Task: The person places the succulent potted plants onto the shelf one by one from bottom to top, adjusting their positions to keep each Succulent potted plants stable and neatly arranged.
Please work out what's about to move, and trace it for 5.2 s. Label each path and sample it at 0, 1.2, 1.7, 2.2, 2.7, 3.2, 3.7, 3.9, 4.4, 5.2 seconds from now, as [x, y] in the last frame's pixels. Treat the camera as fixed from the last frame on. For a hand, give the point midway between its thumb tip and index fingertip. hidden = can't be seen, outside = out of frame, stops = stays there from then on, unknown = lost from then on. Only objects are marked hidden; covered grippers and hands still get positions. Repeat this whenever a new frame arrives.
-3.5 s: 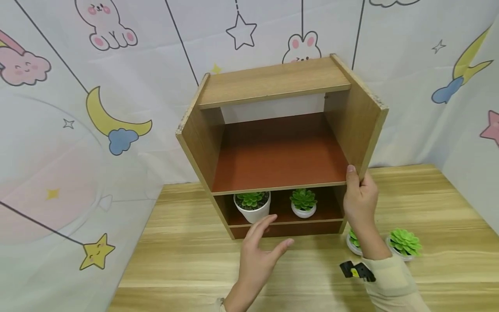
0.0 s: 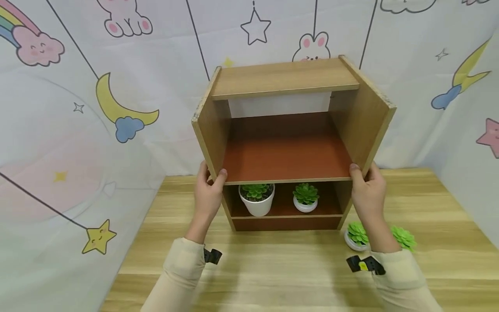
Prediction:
right hand: [345, 161] [347, 163] [347, 163] [347, 162] [347, 163] [349, 164] [358, 171] [358, 175] [363, 180] [370, 194]

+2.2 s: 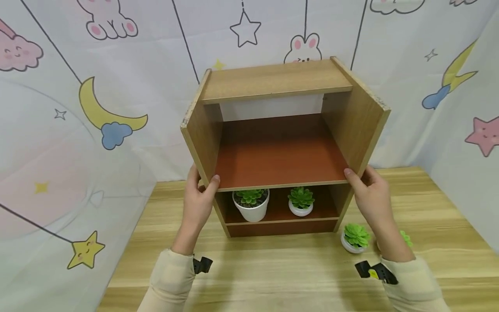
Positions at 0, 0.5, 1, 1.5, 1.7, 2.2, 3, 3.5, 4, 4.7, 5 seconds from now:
right hand: [341, 165] [341, 166] [344, 167] [353, 173] [353, 177] [358, 182] [365, 196] [373, 202] [379, 209] [389, 214] [389, 216]

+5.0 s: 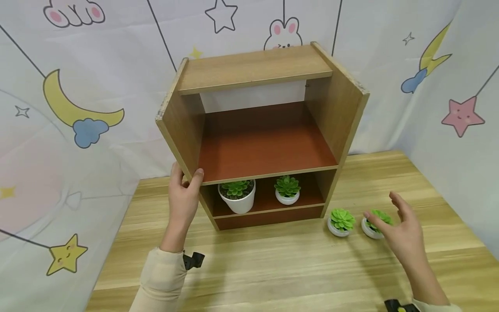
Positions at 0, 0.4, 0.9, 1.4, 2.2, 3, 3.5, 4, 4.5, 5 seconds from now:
right hand: [372, 200] [373, 205] [375, 211] [375, 217] [370, 221] [370, 223] [371, 224] [370, 225] [370, 222] [372, 218]

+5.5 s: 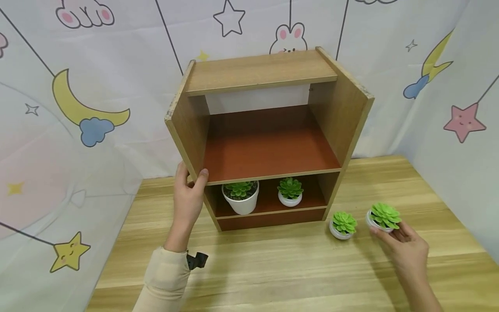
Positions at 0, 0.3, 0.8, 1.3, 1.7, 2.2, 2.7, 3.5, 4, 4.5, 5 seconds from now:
light green succulent in small white pot: [384, 218] [384, 216] [380, 214] [374, 213] [369, 215] [358, 216] [349, 215] [337, 215] [332, 212] [327, 211] [319, 208]
right hand: [374, 219] [375, 217] [370, 214] [365, 214] [360, 216] [352, 216] [344, 216] [331, 215] [326, 212] [321, 210] [312, 208]

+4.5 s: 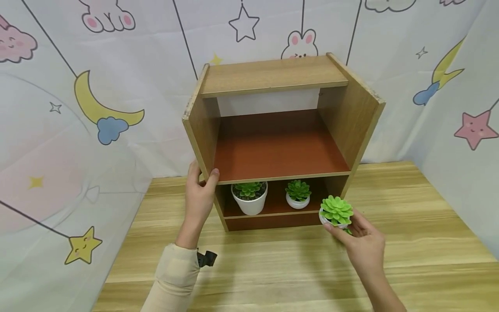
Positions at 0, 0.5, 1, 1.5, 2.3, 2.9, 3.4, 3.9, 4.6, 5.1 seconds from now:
light green succulent in small white pot: [335, 213] [327, 211] [320, 208] [318, 204] [312, 197] [310, 194] [309, 189] [302, 186] [290, 181] [276, 173]
right hand: [329, 212] [320, 210] [314, 207] [313, 204] [306, 198] [304, 194] [302, 190] [296, 187] [282, 183] [268, 176]

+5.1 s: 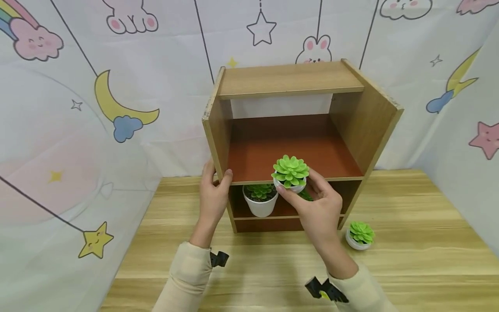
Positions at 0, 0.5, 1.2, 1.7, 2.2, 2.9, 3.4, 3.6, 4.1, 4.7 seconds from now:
light green succulent in small white pot: [290, 174] [280, 163] [271, 158] [266, 158] [264, 158] stops
right hand: [282, 177] [273, 167] [264, 161] [260, 160] [258, 160] [253, 161] [256, 163] [257, 164] [259, 165] [266, 169]

